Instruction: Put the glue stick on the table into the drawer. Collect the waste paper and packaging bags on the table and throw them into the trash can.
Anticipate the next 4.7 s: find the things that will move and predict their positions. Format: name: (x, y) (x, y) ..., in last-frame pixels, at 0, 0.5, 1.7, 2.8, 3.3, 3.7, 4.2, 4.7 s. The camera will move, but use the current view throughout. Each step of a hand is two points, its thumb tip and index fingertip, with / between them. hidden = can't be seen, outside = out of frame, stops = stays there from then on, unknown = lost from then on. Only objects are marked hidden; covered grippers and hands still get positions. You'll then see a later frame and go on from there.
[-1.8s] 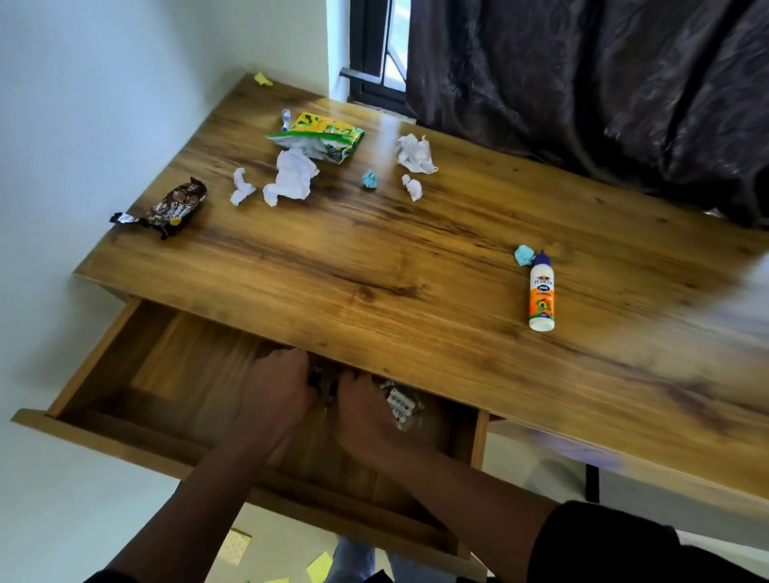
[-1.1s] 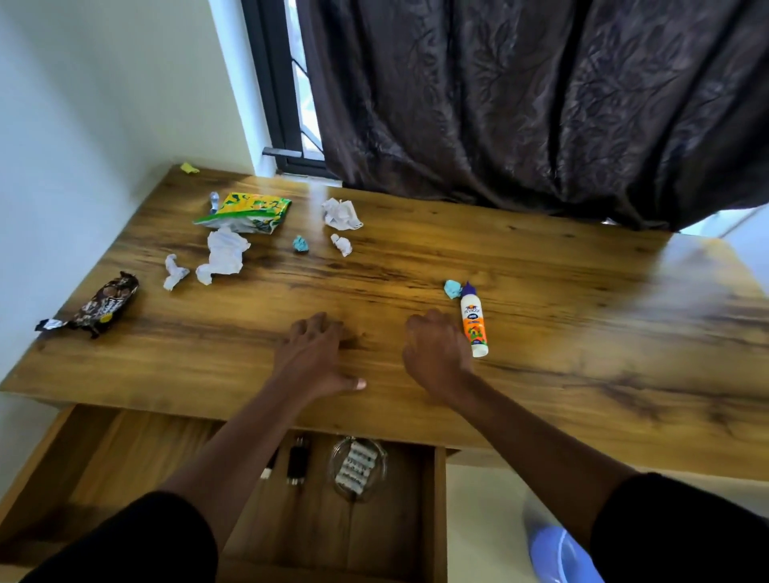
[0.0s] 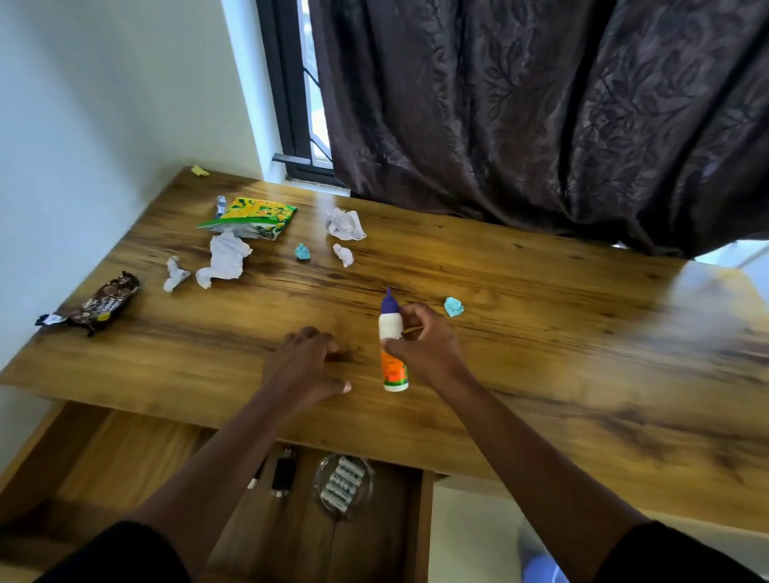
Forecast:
white and orange glue bottle: (393, 344) (252, 382) (216, 461) (207, 471) stops
left hand: (353, 387)/(337, 341) (260, 403)/(244, 373) (218, 468)/(200, 466) (180, 457)/(165, 441) (230, 412)/(205, 359) (240, 420)/(219, 364) (244, 419)/(218, 362) (210, 363)/(204, 342)
right hand: (383, 342)/(393, 314) (244, 380)/(267, 356) (228, 416)/(233, 369) (239, 421)/(230, 370) (249, 417)/(245, 371) (262, 420)/(248, 370) (261, 420)/(251, 371) (232, 338)/(238, 319)

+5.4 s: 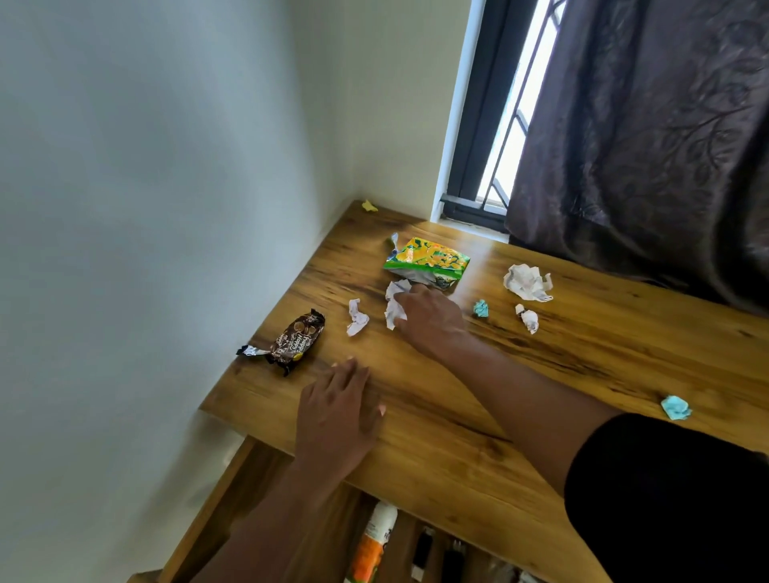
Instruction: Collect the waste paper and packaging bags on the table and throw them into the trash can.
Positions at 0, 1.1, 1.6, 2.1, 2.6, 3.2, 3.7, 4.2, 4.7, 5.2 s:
large crumpled white paper: (398, 303) (336, 360) (335, 369) (343, 375) (341, 355) (294, 377) (264, 398) (310, 365) (359, 351) (406, 372)
small twisted white paper: (357, 317) (357, 317) (354, 320) (364, 321) (355, 348) hidden hidden hidden hidden hidden
brown snack wrapper: (296, 339) (296, 339) (296, 339) (296, 339) (296, 339) (296, 339) (289, 348) (301, 329) (364, 321) (404, 334)
left hand: (384, 404)/(366, 365) (325, 326)/(333, 340) (327, 333)/(333, 340) (337, 337)/(341, 345) (327, 312)/(353, 322) (289, 334)/(289, 346) (259, 358)/(262, 368) (294, 333)/(294, 340) (343, 298)/(371, 310) (417, 322)/(414, 331)
right hand: (397, 314)/(399, 298) (358, 360)/(342, 353) (357, 321)/(345, 306) (364, 323)/(359, 317) (348, 351)/(348, 341) (333, 329)/(318, 314) (305, 352)/(293, 342) (319, 341)/(313, 325) (372, 347)/(369, 326) (413, 378)/(402, 360)

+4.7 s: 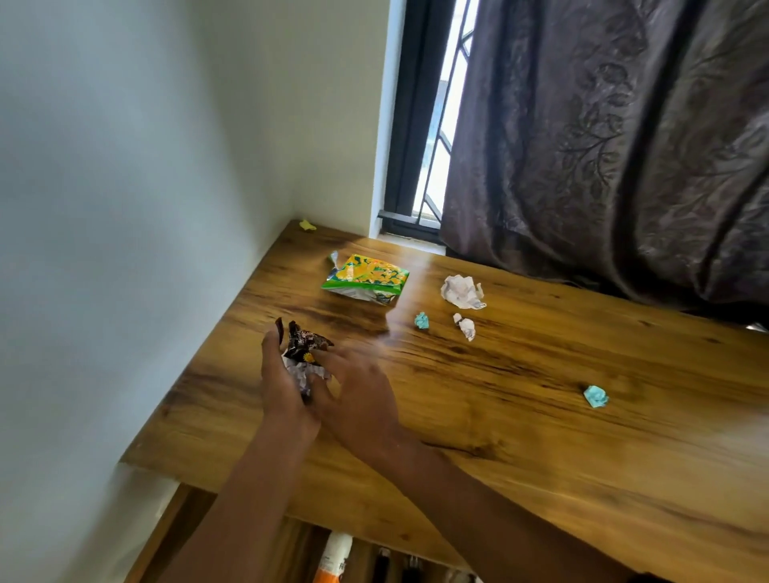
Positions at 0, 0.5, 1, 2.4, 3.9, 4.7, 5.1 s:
large crumpled white paper: (302, 376) (353, 393) (410, 404) (474, 419) (410, 382) (396, 376) (393, 375)
brown snack wrapper: (304, 345) (357, 355) (433, 377) (495, 378) (408, 346) (410, 337) (407, 336)
light blue paper ball: (595, 396) (595, 396) hidden (466, 406) (407, 363) (393, 363) (391, 362)
small white paper wad: (465, 327) (465, 327) (465, 327) (465, 327) (411, 340) (402, 349) (400, 350)
left hand: (280, 324)/(312, 333) (358, 342)/(357, 350) (425, 363)/(412, 363) (497, 364)/(483, 375) (414, 328)/(414, 337) (410, 331)/(401, 330) (409, 329)/(399, 329)
right hand: (313, 372)/(309, 351) (357, 399)/(345, 382) (560, 402)/(542, 366) (491, 392)/(494, 391) (420, 344)/(420, 335) (458, 306)/(468, 276) (460, 301)/(457, 286)

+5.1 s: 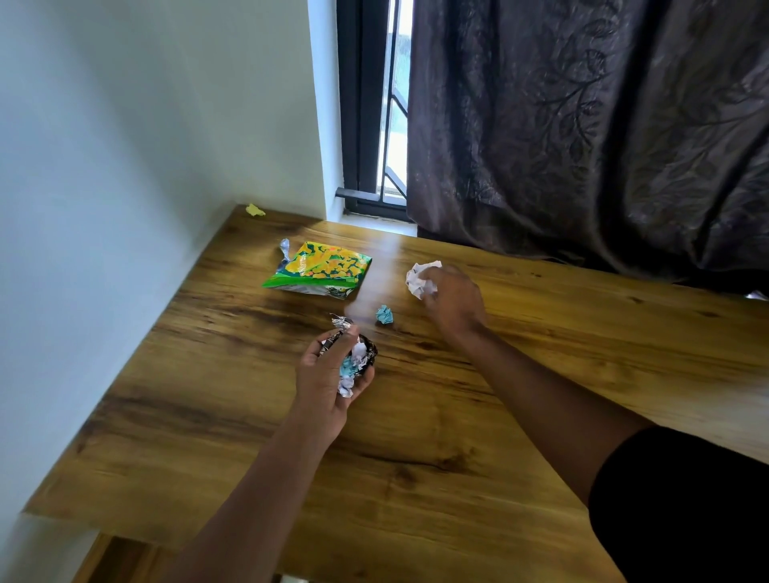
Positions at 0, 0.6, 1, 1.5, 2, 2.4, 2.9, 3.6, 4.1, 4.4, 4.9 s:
brown snack wrapper: (350, 345) (335, 351) hidden hidden hidden hidden outside outside hidden hidden hidden
round crumpled white paper: (422, 279) (360, 326) (345, 351) (337, 370) (415, 379) (619, 471) outside outside outside outside hidden
left hand: (361, 330)/(352, 329) (352, 336)/(347, 332) (339, 354)/(340, 341) (312, 335)/(368, 342) (409, 352)/(418, 347) (613, 426)/(596, 401) outside outside outside outside outside
right hand: (427, 289)/(423, 272) (377, 341)/(379, 319) (358, 370)/(357, 346) (352, 356)/(354, 367) (431, 385)/(431, 337) (653, 456)/(650, 431) outside outside outside outside outside

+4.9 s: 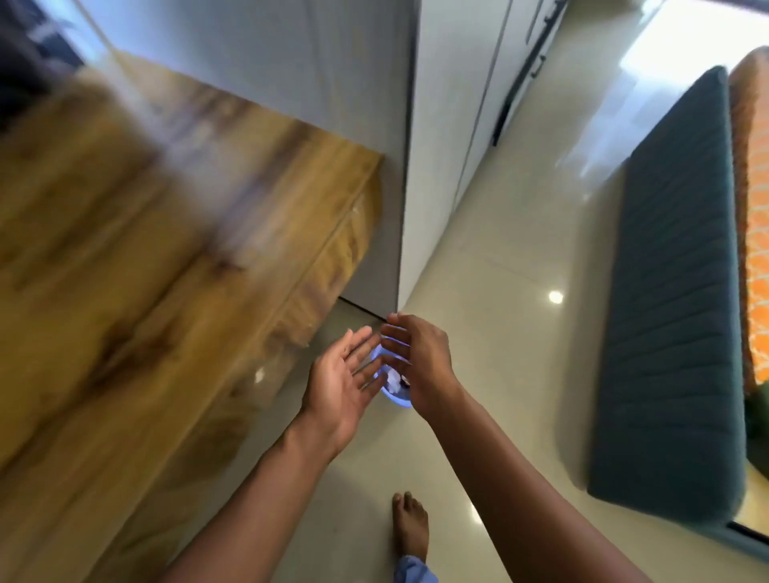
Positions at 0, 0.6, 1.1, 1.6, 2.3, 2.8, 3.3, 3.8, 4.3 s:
left hand: (352, 333)/(375, 329) outside unknown
right hand: (396, 321)/(382, 327) outside outside outside outside outside unknown

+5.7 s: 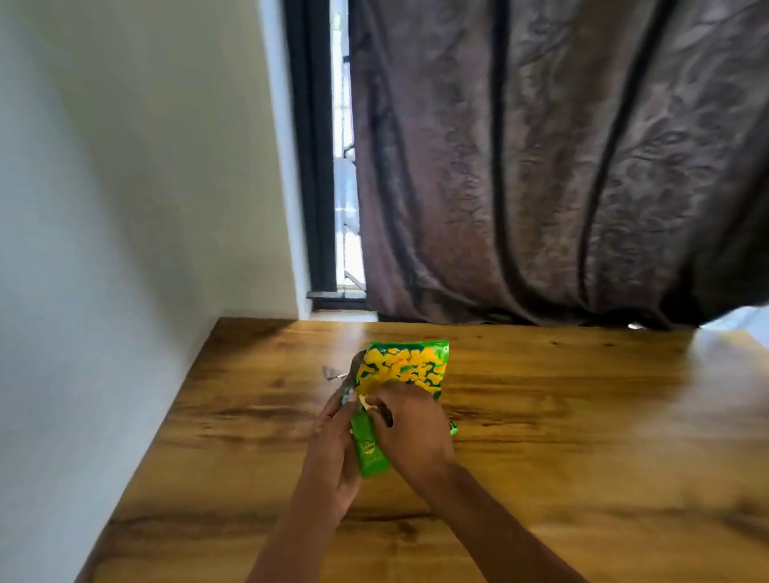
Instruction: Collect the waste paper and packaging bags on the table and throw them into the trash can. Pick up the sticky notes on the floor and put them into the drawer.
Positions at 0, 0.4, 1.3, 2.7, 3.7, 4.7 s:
small teal paper ball: (348, 396) (567, 439) outside hidden hidden hidden
green and yellow snack bag: (396, 391) (631, 464) outside hidden hidden hidden
yellow paper scrap: (365, 403) (589, 458) outside hidden hidden hidden
left hand: (361, 400)/(369, 383) (604, 463)/(564, 425) outside outside outside outside
right hand: (375, 412)/(372, 414) (681, 457)/(685, 433) outside outside outside outside

